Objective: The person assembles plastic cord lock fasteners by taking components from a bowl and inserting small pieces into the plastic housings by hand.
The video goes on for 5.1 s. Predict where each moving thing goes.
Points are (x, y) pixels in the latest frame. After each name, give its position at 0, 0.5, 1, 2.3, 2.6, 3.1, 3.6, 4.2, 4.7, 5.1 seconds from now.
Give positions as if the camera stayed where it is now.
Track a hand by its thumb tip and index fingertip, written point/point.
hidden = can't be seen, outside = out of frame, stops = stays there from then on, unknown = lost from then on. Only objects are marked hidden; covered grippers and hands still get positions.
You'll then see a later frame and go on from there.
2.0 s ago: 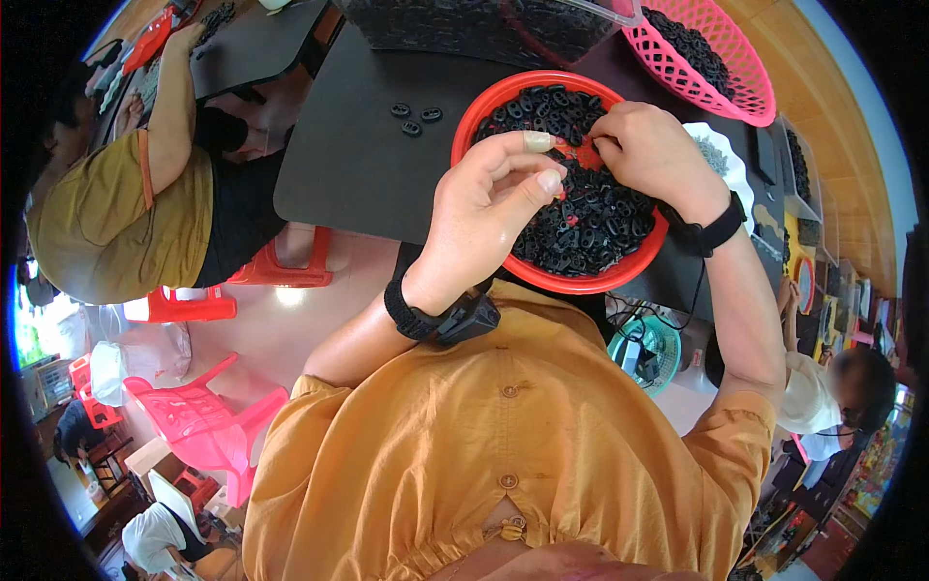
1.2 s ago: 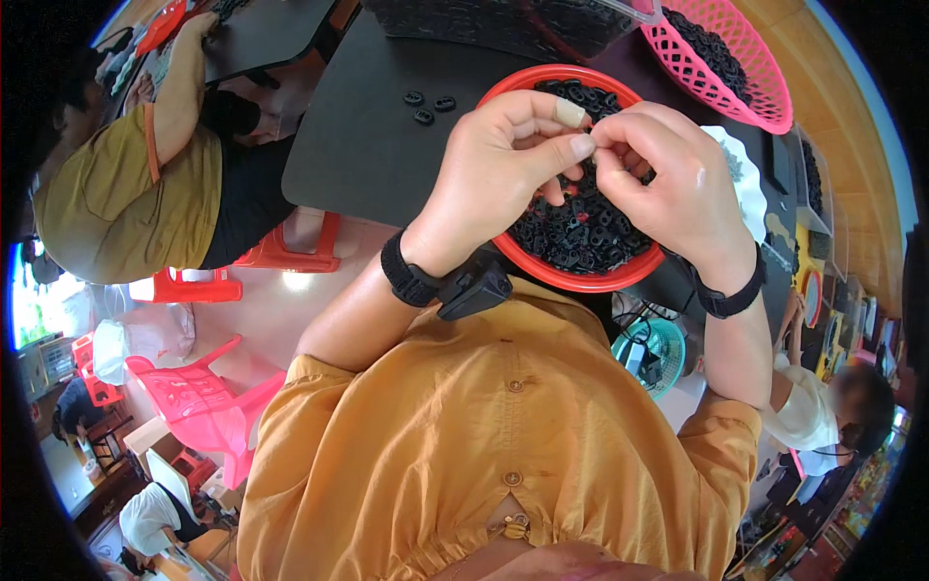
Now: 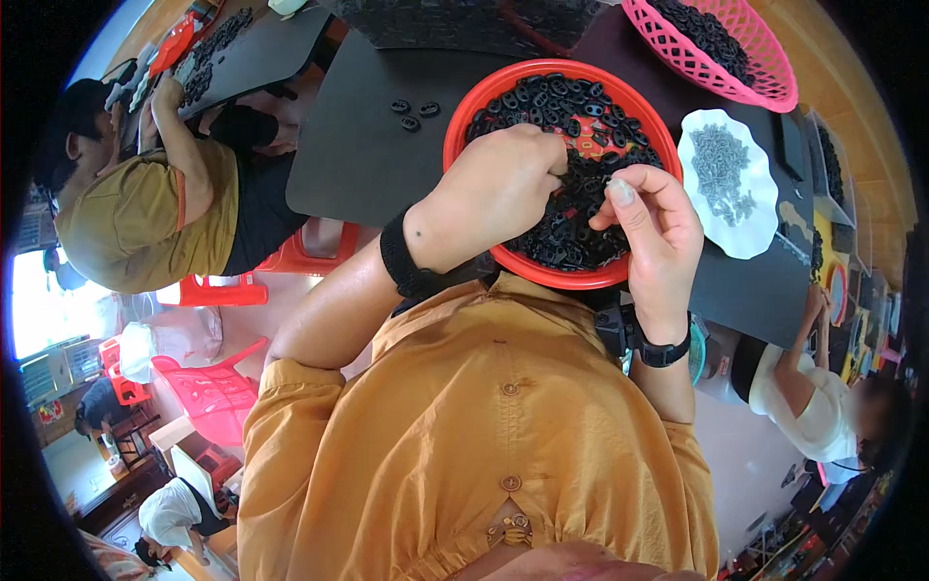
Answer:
left hand: (548, 179)/(552, 164) (575, 168)/(579, 148) (582, 180)/(584, 152) (560, 156)/(569, 131) (515, 143)/(519, 123) unknown
right hand: (619, 189)/(613, 176) (609, 180)/(612, 166) (611, 182)/(619, 171) (591, 172)/(592, 162) (633, 177)/(632, 172) (616, 199)/(615, 195) (618, 203)/(614, 192) (606, 201)/(598, 195) (612, 195)/(609, 192) (608, 198)/(612, 193)

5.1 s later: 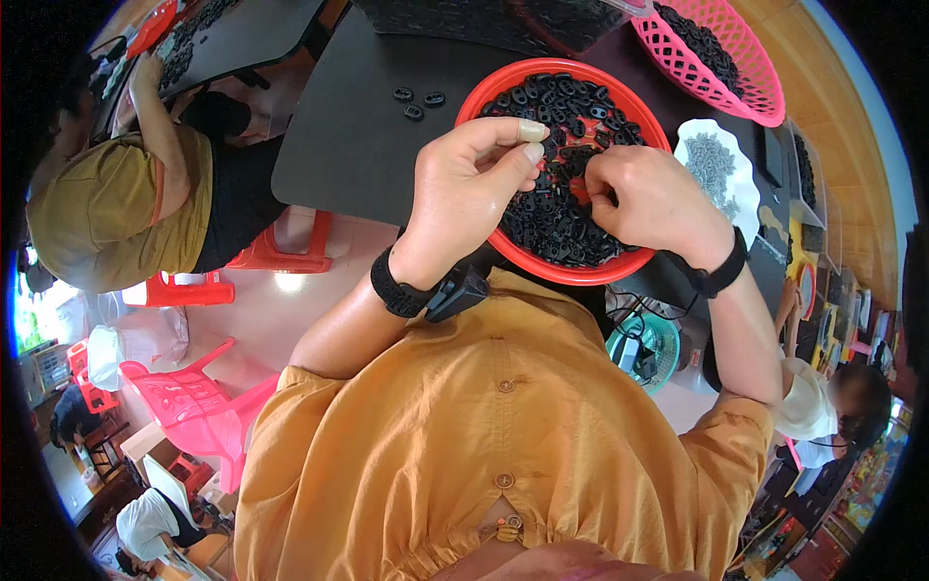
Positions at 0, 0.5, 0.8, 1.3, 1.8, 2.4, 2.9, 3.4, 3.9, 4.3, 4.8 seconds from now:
small black plastic plunger: hidden (577, 161) (582, 170) (585, 178) (584, 180) (583, 186) hidden hidden hidden hidden (630, 186)
left hand: (536, 149)/(541, 133) (557, 166)/(566, 146) (560, 171)/(572, 149) (566, 180)/(574, 158) (564, 189)/(574, 170) (559, 174)/(564, 151) (561, 188)/(583, 174) (580, 208)/(596, 206) (584, 205)/(590, 198) (576, 194)/(572, 188) (549, 107)/(553, 87)
right hand: (609, 199)/(611, 193) (587, 188)/(588, 164) (592, 193)/(601, 176) (591, 201)/(603, 186) (585, 199)/(599, 186) (592, 198)/(605, 179) (583, 195)/(602, 180) (604, 212)/(602, 213) (612, 216)/(589, 232) (600, 200)/(582, 191) (651, 192)/(639, 171)

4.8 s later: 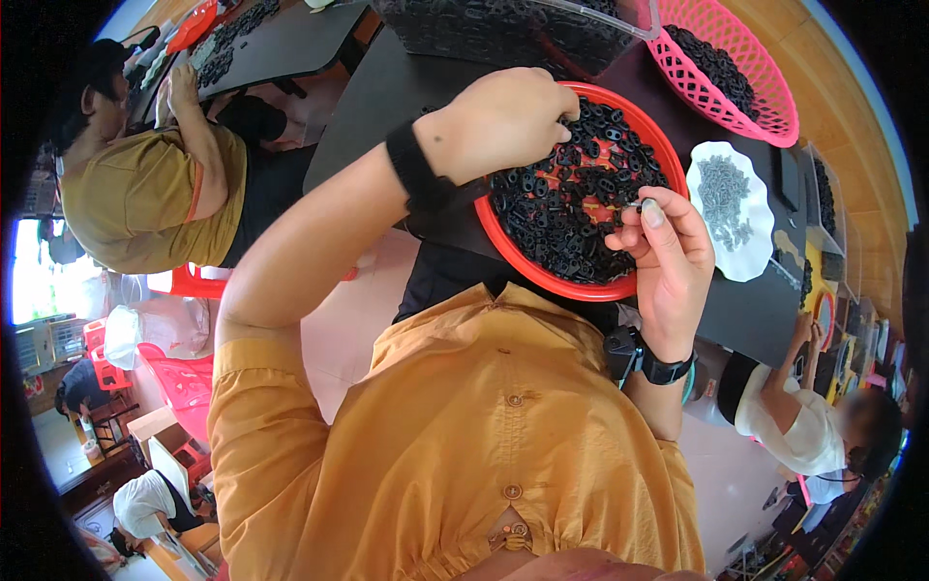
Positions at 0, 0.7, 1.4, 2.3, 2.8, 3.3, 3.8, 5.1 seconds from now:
small black plastic plunger: (636, 205) (632, 192) (644, 192) (600, 199) hidden hidden hidden hidden
black oval cord lock housing: hidden (619, 218) (605, 205) (592, 212) (586, 209) (590, 200) (584, 204) hidden
left hand: (563, 128)/(567, 109) (608, 200)/(620, 201) (593, 207)/(603, 190) (577, 226)/(583, 195) (571, 217)/(578, 192) (565, 203)/(569, 182) (565, 200)/(566, 180) (540, 171)/(543, 141)
right hand: (656, 210)/(645, 190) (641, 205)/(640, 183) (655, 200)/(652, 178) (612, 214)/(611, 193) (602, 216)/(601, 195) (591, 219)/(597, 188) (582, 225)/(597, 191) (633, 152)/(631, 148)

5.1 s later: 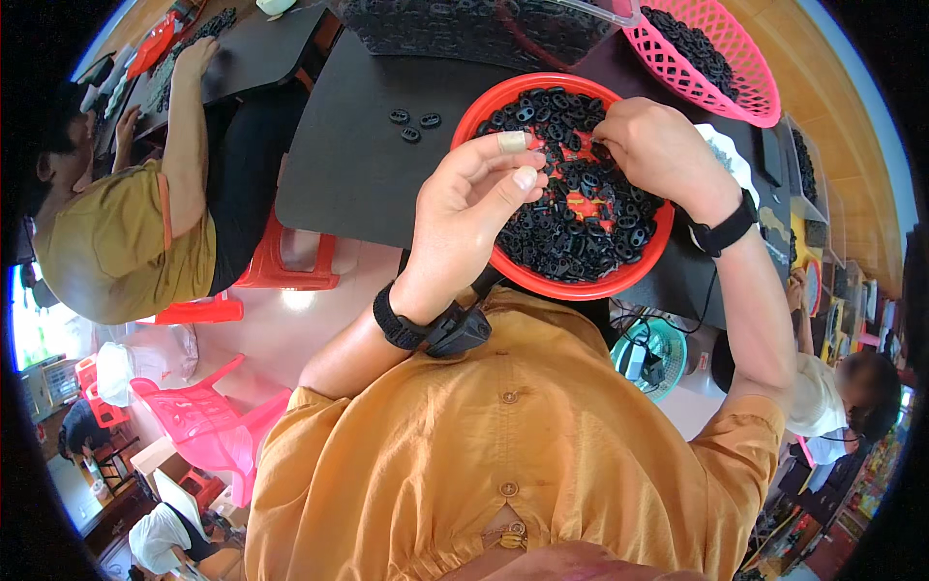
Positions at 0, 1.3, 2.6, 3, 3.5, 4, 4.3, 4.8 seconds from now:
black oval cord lock housing: hidden hidden hidden hidden (621, 178) (639, 197) (642, 192) (644, 200)
left hand: (524, 171)/(525, 138) (565, 189)/(560, 181) (536, 185)/(538, 168) (529, 201)/(537, 190) (600, 170)/(612, 157) (617, 193)/(624, 176) (622, 197)/(630, 177) (626, 180)/(634, 169)
right hand: (616, 140)/(613, 136) (588, 176)/(577, 197) (668, 201)/(662, 193) (656, 197)/(650, 170) (625, 204)/(642, 191) (624, 212)/(652, 214) (621, 209)/(647, 208) (663, 224)/(660, 175)

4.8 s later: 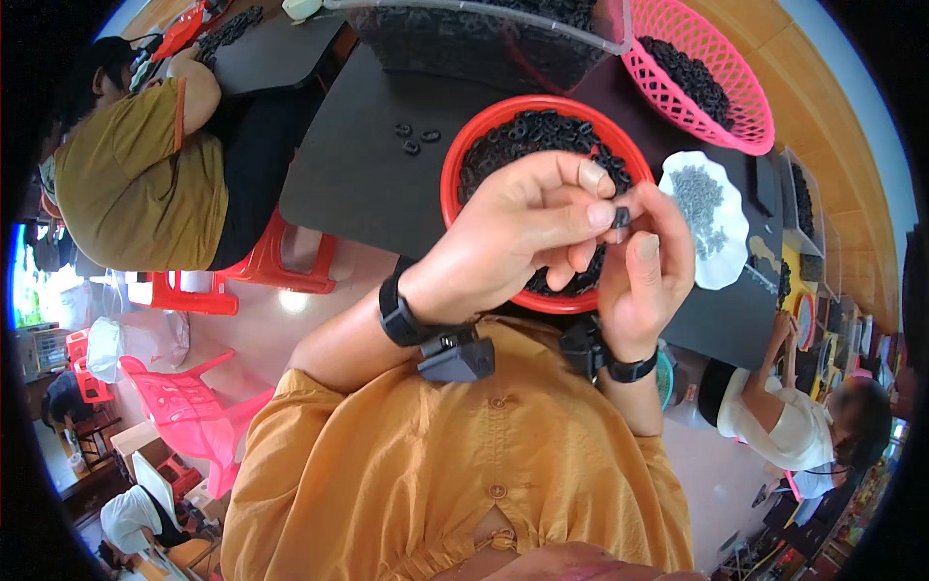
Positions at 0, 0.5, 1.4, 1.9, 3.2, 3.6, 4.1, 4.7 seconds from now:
black oval cord lock housing: (621, 216) (659, 193) (626, 211) (613, 214) (570, 216) (560, 220) (560, 219) (608, 175)
left hand: (602, 196)/(612, 187) (563, 227)/(570, 215) (547, 233)/(557, 221) (548, 209)/(554, 203) (549, 231)/(554, 206) (547, 228)/(548, 208) (543, 213)/(534, 203) (545, 207)/(542, 184)
right hand: (639, 240)/(638, 194) (664, 202)/(664, 182) (626, 217)/(627, 201) (611, 222)/(612, 207) (586, 222)/(581, 206) (575, 224)/(570, 208) (558, 238)/(565, 198) (609, 188)/(617, 168)

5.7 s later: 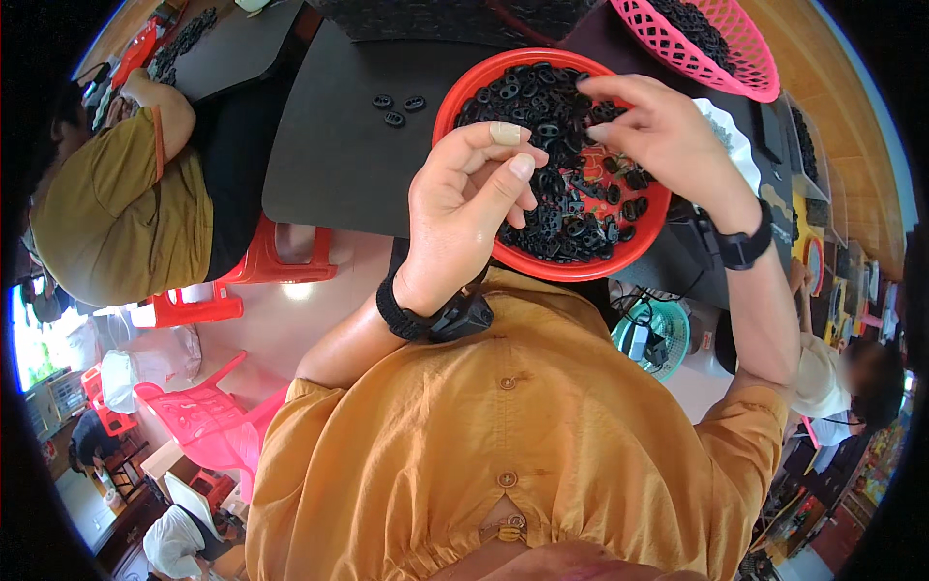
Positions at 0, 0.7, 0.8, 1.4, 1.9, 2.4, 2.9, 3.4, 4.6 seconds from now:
black oval cord lock housing: hidden hidden hidden hidden (607, 183) (567, 172) (585, 165) stops
left hand: (522, 161)/(520, 134) (535, 158)/(538, 140) (538, 161)/(543, 142) (564, 180)/(576, 170) (600, 191)/(601, 173) (552, 176)/(561, 155) (560, 178)/(562, 150) (569, 182)/(565, 149) (568, 186)/(568, 161)
right hand: (605, 136)/(591, 99) (631, 191)/(625, 178) (630, 190)/(628, 179) (636, 174)/(643, 172) (629, 189)/(623, 179) (595, 181)/(591, 167) (603, 176)/(600, 161) (618, 176)/(610, 163) (601, 174)/(601, 161)

